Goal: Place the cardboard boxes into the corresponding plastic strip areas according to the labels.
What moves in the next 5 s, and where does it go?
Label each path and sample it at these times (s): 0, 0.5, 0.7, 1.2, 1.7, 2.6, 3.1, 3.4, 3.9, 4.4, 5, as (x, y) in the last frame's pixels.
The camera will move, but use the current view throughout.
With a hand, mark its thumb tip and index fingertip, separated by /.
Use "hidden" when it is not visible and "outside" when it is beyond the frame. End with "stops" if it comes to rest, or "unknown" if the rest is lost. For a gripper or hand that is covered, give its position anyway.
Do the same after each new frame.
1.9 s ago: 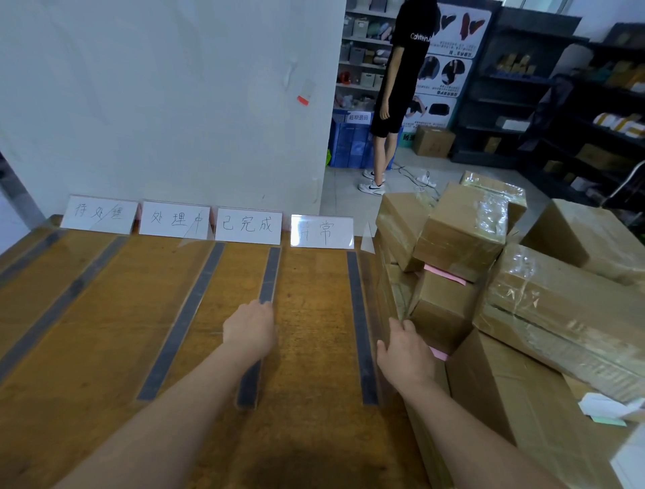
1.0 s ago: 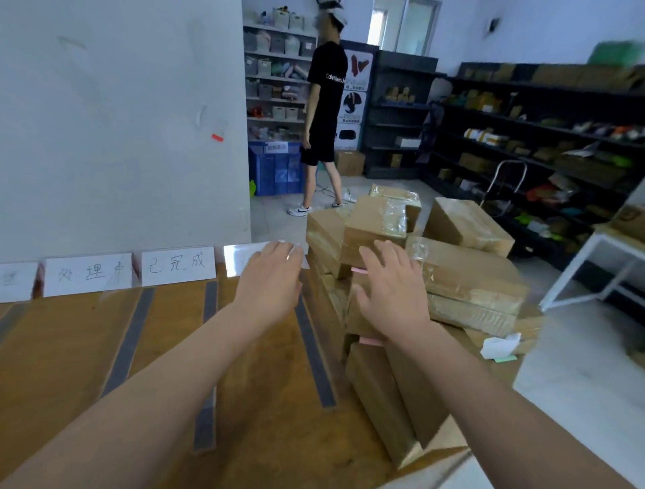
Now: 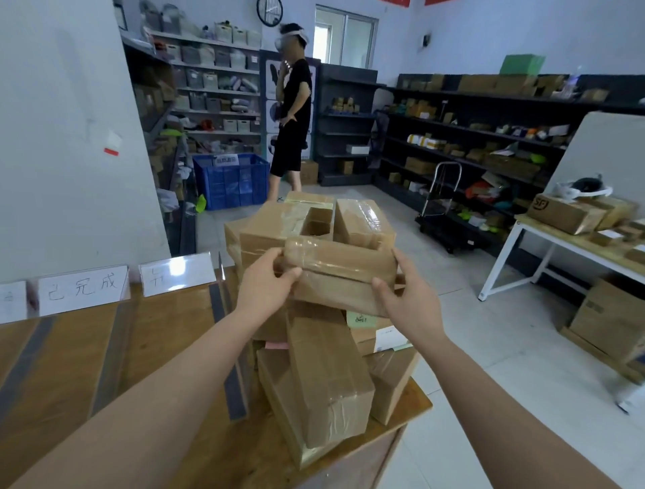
cardboard box with green 待处理 note: (338, 274) (326, 284) (326, 277) (277, 237) (59, 305) outside outside outside outside outside outside
left hand: (300, 265)/(293, 251) (274, 240)/(273, 234) (283, 242)/(267, 226) (257, 262)/(252, 253) (23, 344)/(24, 322) unknown
right hand: (374, 276)/(392, 244) (338, 291)/(370, 245) (338, 275)/(375, 238) (315, 245)/(327, 245) (136, 292)/(137, 298) outside outside outside outside outside outside

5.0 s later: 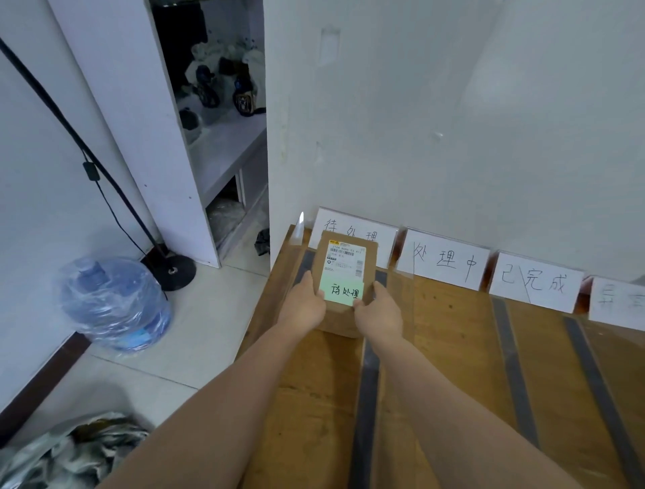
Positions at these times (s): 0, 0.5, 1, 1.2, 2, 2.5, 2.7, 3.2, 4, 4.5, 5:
left hand: (319, 289)/(311, 270) (394, 300)/(389, 256) outside outside outside outside outside outside unknown
right hand: (360, 299)/(375, 281) (433, 309)/(448, 270) outside outside unknown

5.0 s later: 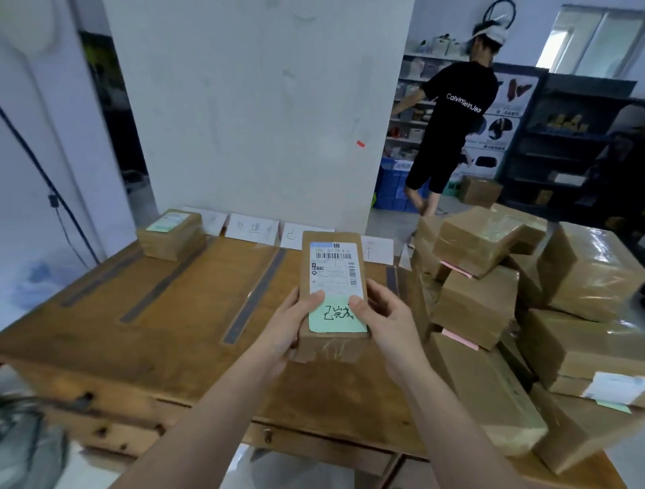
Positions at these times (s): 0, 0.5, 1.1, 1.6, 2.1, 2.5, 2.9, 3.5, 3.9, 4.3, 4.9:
cardboard box with green 已完成 note: (333, 294) (275, 274) (292, 263) (300, 260) (302, 258) (301, 254) stops
cardboard box with green 异常 note: (590, 270) (590, 270) (590, 270) (590, 270) (590, 270) (590, 270) (590, 270) (590, 270) (590, 270) (590, 270) (576, 266)
left hand: (323, 293)/(323, 285) (253, 264)/(259, 256) (279, 251)/(277, 254) (289, 246)/(290, 246) (291, 249)/(289, 244) (291, 243)/(290, 237) (323, 236)/(319, 218) (444, 264)/(443, 232) (524, 276)/(530, 237) (561, 276)/(572, 237) (633, 248)/(560, 236)
right hand: (350, 300)/(361, 277) (279, 271)/(291, 258) (299, 248)/(306, 246) (307, 246)/(314, 246) (308, 246)/(313, 246) (307, 239)/(317, 238) (335, 239)/(345, 230) (469, 277)/(480, 260) (550, 295)/(569, 278) (603, 298)/(630, 291) (627, 283)/(612, 256)

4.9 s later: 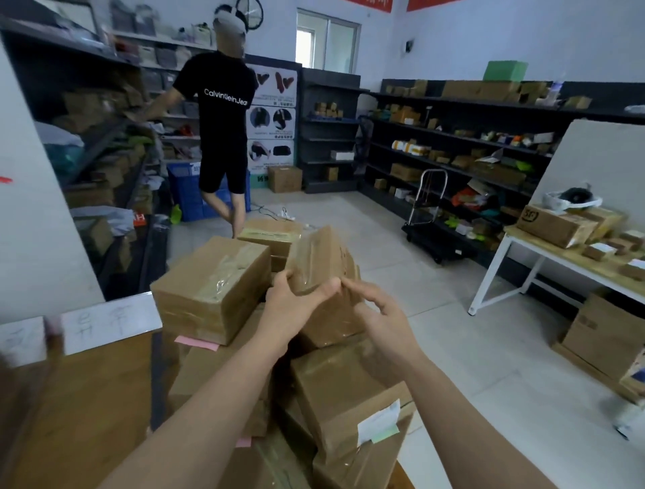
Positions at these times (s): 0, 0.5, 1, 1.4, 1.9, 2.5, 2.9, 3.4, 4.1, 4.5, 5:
cardboard box with green 异常 note: (324, 285) (318, 279) (291, 263) (198, 289) (64, 362) (82, 389) (101, 375) (104, 357) (92, 355) stops
left hand: (343, 278)/(294, 264) (279, 277)/(298, 289) (287, 287)/(272, 278) (181, 362)/(183, 341) outside/(6, 418) (4, 408)/(31, 400) (57, 384)/(66, 383) (60, 368)/(64, 362) (74, 336)/(60, 303) (136, 301)/(122, 257) (193, 301)/(181, 261)
right hand: (356, 308)/(337, 281) (357, 283)/(343, 283) (320, 288)/(319, 263) (228, 344)/(235, 296) (42, 408)/(60, 376) (56, 390)/(89, 367) (94, 371)/(116, 352) (97, 361)/(114, 345) (55, 350)/(81, 310) (159, 319)/(178, 278) (215, 312)/(240, 283)

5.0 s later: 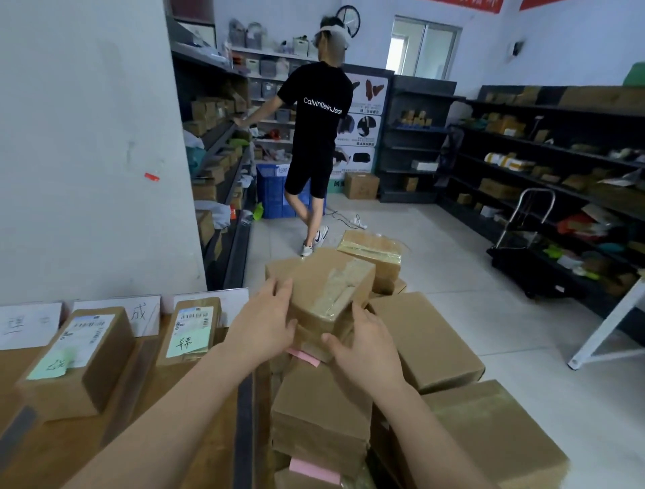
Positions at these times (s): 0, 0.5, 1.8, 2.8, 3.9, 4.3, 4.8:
cardboard box with pink 待处理 note: (324, 297) (324, 303) (157, 362) hidden outside outside outside
left hand: (301, 316)/(292, 271) (322, 287)/(289, 288) (95, 443)/(95, 380) unknown
right hand: (322, 332)/(345, 303) (338, 328)/(325, 285) (178, 442)/(231, 349) unknown

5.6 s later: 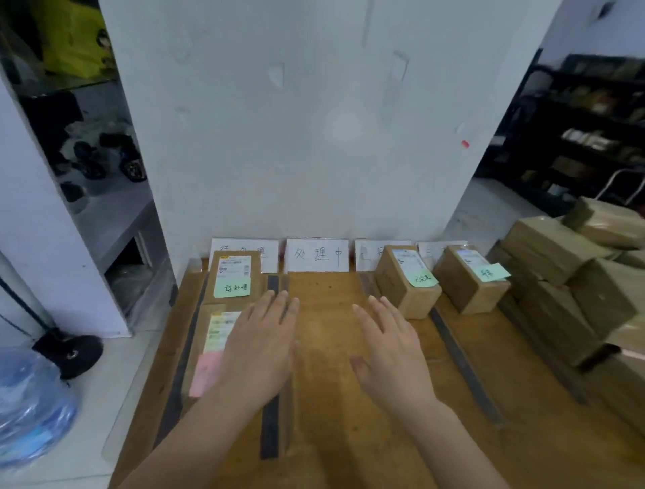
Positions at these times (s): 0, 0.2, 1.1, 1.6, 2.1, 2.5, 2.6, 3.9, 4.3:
cardboard box with pink 待处理 note: (610, 297) (610, 297) (610, 297) (610, 297) (596, 280) (614, 275) (619, 274) (638, 265) (636, 282)
left hand: (308, 330)/(303, 283) (387, 333)/(383, 284) outside (633, 317)/(623, 283) (600, 289)/(570, 261) (586, 268)/(556, 267) (583, 274)/(569, 278) outside/(588, 269) outside/(578, 299)
right hand: (347, 344)/(357, 291) (429, 362)/(438, 309) outside outside (617, 316)/(616, 300) outside/(638, 274) outside/(642, 268) outside outside

